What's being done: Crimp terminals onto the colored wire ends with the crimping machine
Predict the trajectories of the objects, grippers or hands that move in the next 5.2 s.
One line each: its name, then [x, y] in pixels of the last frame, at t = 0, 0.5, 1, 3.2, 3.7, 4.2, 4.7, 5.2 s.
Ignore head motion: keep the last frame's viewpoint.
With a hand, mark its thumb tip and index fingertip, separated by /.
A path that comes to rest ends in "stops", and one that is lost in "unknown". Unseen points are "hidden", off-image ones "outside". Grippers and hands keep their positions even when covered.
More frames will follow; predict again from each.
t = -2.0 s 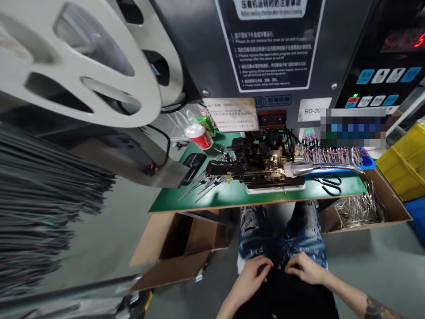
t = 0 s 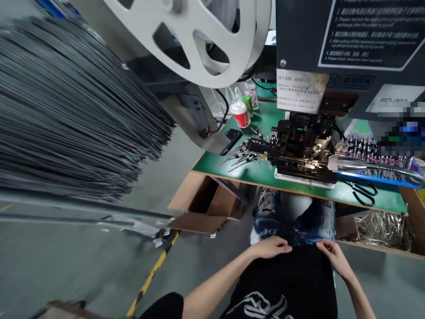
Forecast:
short black harness with colored wires: hidden hidden hidden hidden [255, 164] [252, 167] [249, 173] [263, 186]
small bunch of short wire harnesses: [240, 156] [240, 156] [255, 162] [250, 164] stops
left hand: [294, 245]/[286, 248] [248, 170]/[248, 174] [257, 150]/[255, 144] [240, 160]/[240, 164] [260, 163]/[257, 166] [249, 168]/[251, 167] [243, 173]/[247, 173] [258, 188]/[261, 191]
right hand: [314, 242]/[323, 253] [291, 221]/[291, 226] [280, 228]/[282, 236] [288, 231]/[277, 227] unknown

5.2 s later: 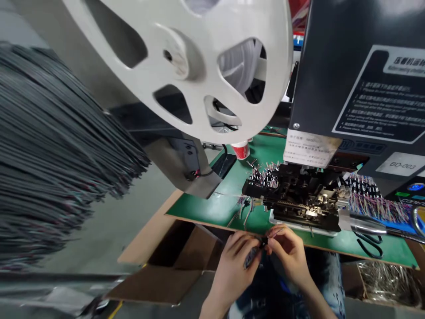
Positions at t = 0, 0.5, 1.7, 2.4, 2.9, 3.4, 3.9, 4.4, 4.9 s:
short black harness with colored wires: [263, 242] [319, 256] [314, 246] [309, 245] [307, 243] [311, 243] [312, 233] [310, 235] [308, 226]
left hand: [257, 243]/[261, 249] [318, 260]/[306, 222] [307, 237]/[306, 238] [311, 234]/[307, 241] [305, 234]/[305, 242] [308, 232]/[310, 242] [310, 241]/[312, 240] [308, 244]/[311, 247] [308, 233]/[313, 235]
right hand: [268, 242]/[268, 241] [321, 261]/[316, 250] [317, 249]/[303, 253] [314, 248]/[309, 244] [308, 247]/[303, 241] [313, 243]/[310, 239] [315, 235]/[313, 230] [314, 224]/[312, 223] [310, 218]/[307, 216]

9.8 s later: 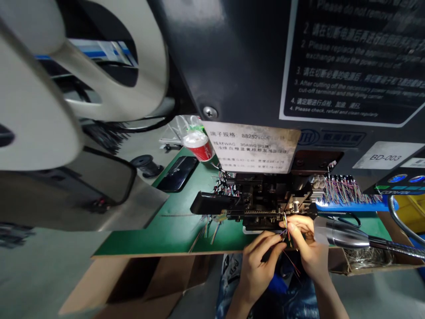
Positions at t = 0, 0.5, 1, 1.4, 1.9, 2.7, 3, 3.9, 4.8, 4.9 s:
short black harness with colored wires: [287, 235] [286, 241] [288, 235] [284, 234] [285, 240] [286, 251] [286, 246] [289, 232] [285, 243] [288, 236]
left hand: [281, 240]/[286, 244] [284, 246]/[285, 256] [282, 241]/[287, 245] [280, 239]/[285, 244] [280, 242]/[283, 249] [280, 253]/[287, 257] [283, 252]/[285, 246] [281, 237]/[288, 234] [283, 249]/[286, 251] [281, 244]/[288, 243]
right hand: [288, 224]/[283, 221] [289, 229]/[287, 230] [290, 223]/[285, 220] [287, 221]/[283, 220] [288, 227]/[282, 228] [288, 240]/[290, 245] [289, 234]/[288, 238] [289, 224]/[290, 218] [289, 232]/[285, 233] [291, 226]/[288, 228]

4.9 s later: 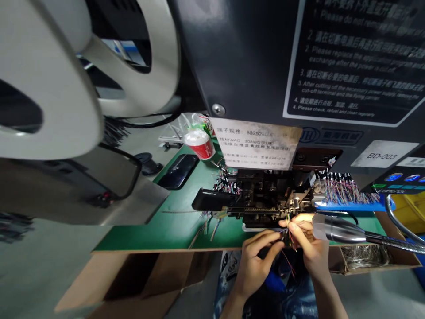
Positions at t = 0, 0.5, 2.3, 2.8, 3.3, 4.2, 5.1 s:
short black harness with colored wires: [287, 233] [285, 231] hidden hidden [296, 243] [286, 232] [287, 224]

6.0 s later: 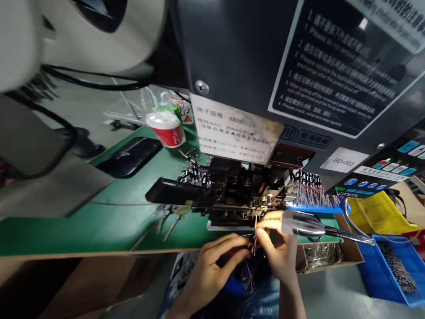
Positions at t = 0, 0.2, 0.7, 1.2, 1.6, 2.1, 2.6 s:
short black harness with colored wires: [253, 241] [254, 241] [254, 233] [253, 233] [254, 237] [254, 233] [253, 233]
left hand: [245, 245]/[253, 246] [246, 247]/[252, 248] [244, 238]/[251, 235] [243, 240]/[251, 239] [247, 243]/[254, 242] stops
right hand: [257, 228]/[254, 230] [260, 228]/[259, 228] [257, 220]/[254, 218] [258, 224]/[254, 223] [258, 225]/[253, 227] [259, 220]/[255, 218] [259, 220]/[254, 218]

